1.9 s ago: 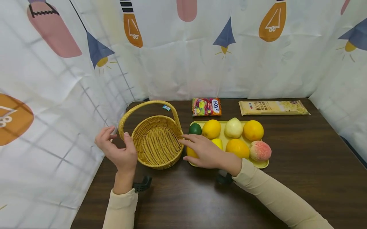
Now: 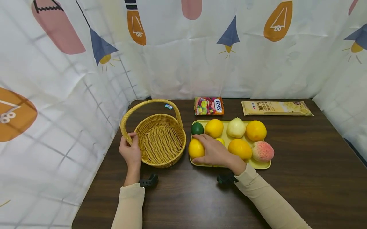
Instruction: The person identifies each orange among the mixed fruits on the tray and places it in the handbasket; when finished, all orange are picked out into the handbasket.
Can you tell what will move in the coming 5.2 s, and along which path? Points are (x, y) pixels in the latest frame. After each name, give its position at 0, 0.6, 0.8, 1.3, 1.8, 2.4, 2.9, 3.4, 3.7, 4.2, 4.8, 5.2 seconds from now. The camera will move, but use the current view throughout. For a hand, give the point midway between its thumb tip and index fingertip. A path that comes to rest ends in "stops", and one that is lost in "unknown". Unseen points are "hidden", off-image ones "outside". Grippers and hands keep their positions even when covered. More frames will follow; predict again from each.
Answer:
orange: (197, 148) (194, 144) (194, 142) (183, 142) (168, 143) (158, 136) (154, 131) (150, 135) stops
right hand: (187, 149) (186, 143) (184, 142) (174, 141) (157, 142) (148, 134) (145, 129) (141, 133) (142, 133) (142, 135) (146, 132) (158, 132)

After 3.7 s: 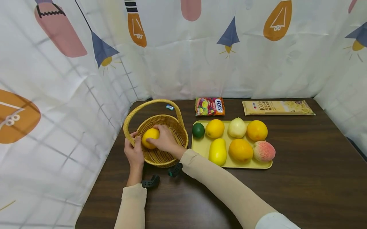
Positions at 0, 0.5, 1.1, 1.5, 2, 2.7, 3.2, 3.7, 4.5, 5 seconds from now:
orange: (215, 128) (215, 128) (215, 128) (215, 128) (215, 128) (215, 128) (213, 129) (213, 128) (200, 126) (173, 140)
right hand: (143, 133) (143, 136) (147, 133) (158, 132) (183, 122) (205, 117) (206, 123) (206, 126) (192, 123) (164, 139)

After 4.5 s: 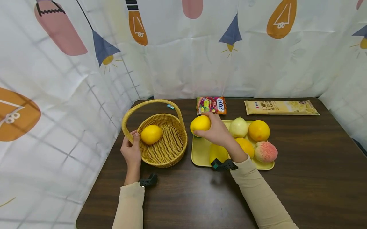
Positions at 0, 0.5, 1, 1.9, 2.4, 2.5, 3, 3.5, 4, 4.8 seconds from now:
orange: (201, 125) (173, 140) (165, 138) (165, 134) (166, 134) (165, 133) (167, 135) (170, 135) stops
right hand: (193, 123) (164, 138) (157, 137) (157, 132) (158, 131) (157, 132) (155, 136) (162, 140) (179, 136) (216, 119)

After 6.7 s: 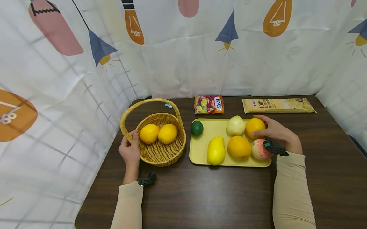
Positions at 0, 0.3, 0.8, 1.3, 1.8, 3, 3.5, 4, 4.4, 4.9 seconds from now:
orange: (255, 128) (255, 128) (260, 120) (249, 114) (228, 112) (175, 140) (159, 148) (157, 149) stops
right hand: (250, 125) (249, 124) (255, 115) (246, 107) (223, 107) (166, 139) (148, 148) (147, 149) (150, 150) (153, 147)

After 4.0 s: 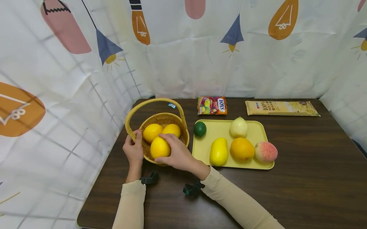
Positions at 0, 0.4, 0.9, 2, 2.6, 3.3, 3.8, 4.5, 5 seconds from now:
orange: (242, 149) (242, 149) (242, 149) (242, 149) (242, 149) (239, 152) (236, 153) (237, 141) (221, 131)
right hand: (150, 148) (154, 149) (157, 147) (214, 130) (239, 135) (233, 146) (227, 151) (229, 138) (215, 127)

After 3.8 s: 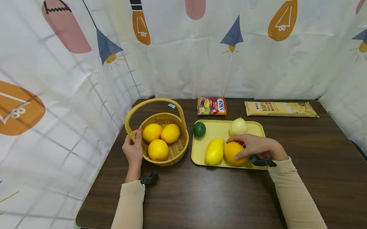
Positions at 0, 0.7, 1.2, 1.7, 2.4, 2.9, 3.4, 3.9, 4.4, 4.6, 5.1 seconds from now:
orange: (235, 153) (236, 141) (221, 131) (194, 134) (175, 139) stops
right hand: (226, 151) (229, 138) (215, 128) (186, 131) (166, 137) (163, 142) (165, 140) (168, 138) (170, 138) (170, 136) (173, 134)

